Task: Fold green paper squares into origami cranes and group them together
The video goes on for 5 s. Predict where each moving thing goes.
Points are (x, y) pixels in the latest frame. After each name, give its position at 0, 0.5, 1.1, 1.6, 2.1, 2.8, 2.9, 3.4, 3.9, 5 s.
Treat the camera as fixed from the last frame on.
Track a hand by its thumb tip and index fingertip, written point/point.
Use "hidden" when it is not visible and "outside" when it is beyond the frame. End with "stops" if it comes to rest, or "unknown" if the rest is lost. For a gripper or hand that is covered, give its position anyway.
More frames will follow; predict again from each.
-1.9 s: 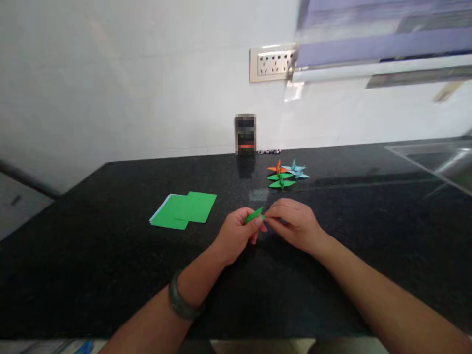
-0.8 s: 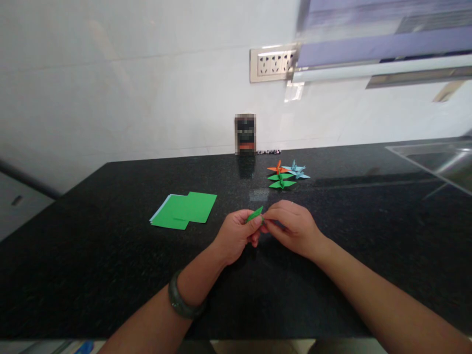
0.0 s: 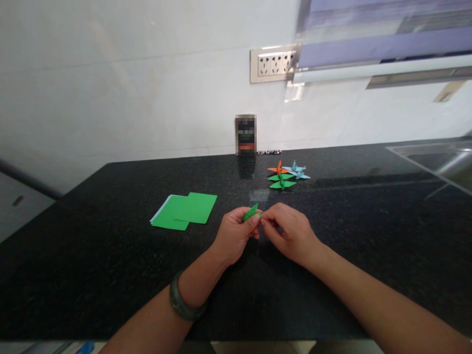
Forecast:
green origami crane: (252, 212) (249, 212) (253, 219) (259, 212) (261, 212) (258, 218) (259, 220) (264, 223) (263, 221) (263, 212)
left hand: (262, 217)/(261, 215) (259, 212)/(258, 217) (259, 212)/(263, 204) (261, 215)/(258, 218) (261, 215)/(258, 227) (261, 212)/(255, 211) (262, 212)/(261, 213) (261, 215)/(253, 225) (263, 217)/(256, 229) (257, 214)/(256, 222)
right hand: (265, 221)/(263, 227) (267, 222)/(265, 228) (261, 217)/(262, 227) (264, 211)/(266, 216) (267, 206)/(272, 222) (259, 217)/(254, 218) (260, 216)/(255, 213) (262, 218)/(266, 224) (261, 224)/(268, 226) (268, 212)/(267, 218)

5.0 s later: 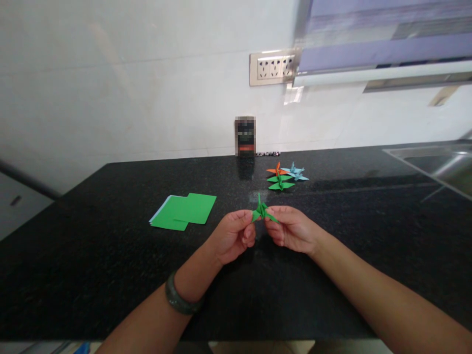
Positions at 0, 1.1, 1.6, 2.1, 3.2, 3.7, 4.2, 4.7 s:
green origami crane: (262, 211) (261, 216) (263, 216) (263, 225) (263, 212) (263, 213) (265, 213) (265, 209)
right hand: (266, 212)/(266, 218) (265, 217)/(267, 222) (260, 217)/(265, 217) (263, 219)/(268, 224) (266, 209)/(269, 216) (268, 206)/(271, 215) (267, 204)/(272, 216) (267, 203)/(273, 211)

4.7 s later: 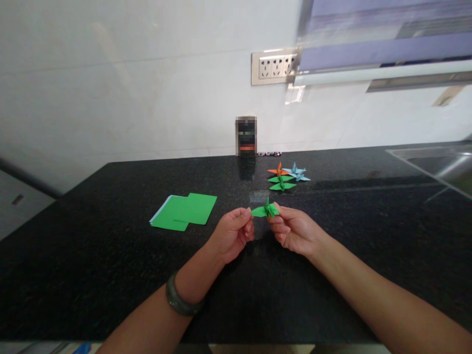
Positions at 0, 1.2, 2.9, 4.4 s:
green origami crane: (266, 210) (265, 209) hidden (302, 184)
green paper square: (201, 208) (201, 208) (201, 208) (239, 203)
left hand: (253, 209)/(247, 221) (256, 212)/(251, 218) (227, 190)/(224, 198) (235, 203)/(227, 206)

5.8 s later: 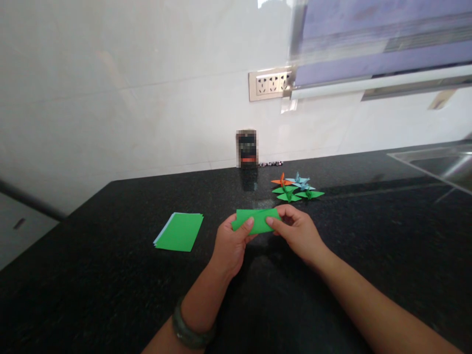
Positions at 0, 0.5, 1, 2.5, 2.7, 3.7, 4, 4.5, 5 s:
green paper square: (257, 220) (261, 224) (263, 225) (262, 226) (262, 226) (262, 228) (250, 222) (258, 223) (263, 230)
left hand: (255, 219)/(253, 215) (257, 222)/(253, 219) (263, 226)/(259, 222) (260, 224)/(258, 226) (259, 223)/(258, 226) (259, 223)/(259, 225) (248, 215)/(247, 218) (257, 222)/(249, 210) (251, 224)/(256, 226)
right hand: (267, 219)/(273, 222) (269, 215)/(275, 207) (271, 212)/(272, 218) (271, 212)/(273, 220) (271, 211)/(273, 220) (257, 227)/(258, 228) (262, 223)/(265, 228) (268, 223)/(266, 229) (271, 227)/(267, 233)

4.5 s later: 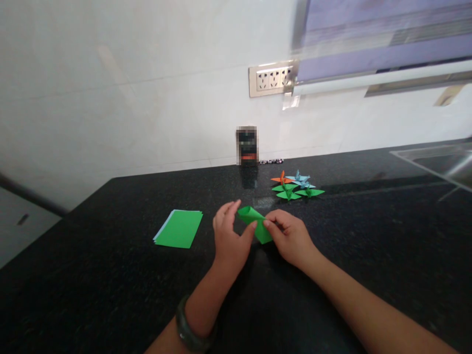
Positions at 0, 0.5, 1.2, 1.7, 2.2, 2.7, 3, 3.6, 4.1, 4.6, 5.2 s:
green paper square: (255, 222) (260, 229) (245, 219) (256, 228) (254, 226) (258, 228) (259, 227) (261, 228) (259, 234) (251, 224) (259, 235)
left hand: (255, 221)/(247, 208) (248, 223)/(254, 225) (234, 210)/(236, 214) (246, 213)/(247, 218) (254, 220)/(255, 223) (263, 225)/(262, 230) (260, 223)/(261, 228) (260, 224)/(261, 230) (258, 225)/(259, 228) (249, 216)/(248, 217) (258, 224)/(259, 230)
right hand: (266, 221)/(263, 228) (268, 226)/(265, 232) (279, 217)/(274, 219) (267, 220)/(265, 229) (265, 224)/(269, 234) (266, 219)/(272, 231) (266, 219)/(264, 218) (266, 219)/(264, 224) (263, 224)/(262, 231) (263, 224)/(263, 229) (267, 224)/(266, 232)

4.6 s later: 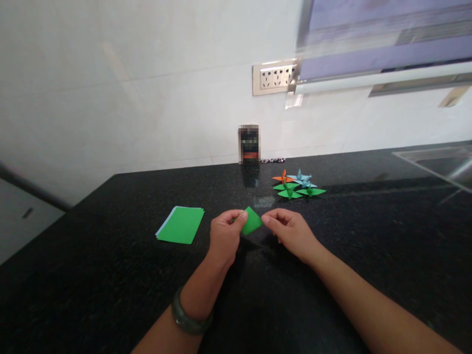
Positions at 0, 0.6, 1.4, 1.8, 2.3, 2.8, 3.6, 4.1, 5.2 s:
green paper square: (251, 220) (259, 231) (257, 228) (246, 219) (244, 217) (260, 222) (259, 222) (265, 227) (259, 231)
left hand: (248, 212)/(248, 214) (258, 221)/(258, 226) (255, 217)/(256, 221) (241, 209)/(242, 213) (240, 208)/(241, 214) (261, 221)/(257, 223) (252, 213)/(253, 219) (257, 217)/(260, 223) (260, 224)/(262, 228)
right hand: (263, 221)/(263, 226) (267, 221)/(266, 229) (258, 218)/(262, 230) (257, 229)/(258, 234) (255, 229)/(260, 236) (266, 214)/(268, 225) (265, 213)/(267, 225) (263, 215)/(264, 227) (266, 220)/(259, 216)

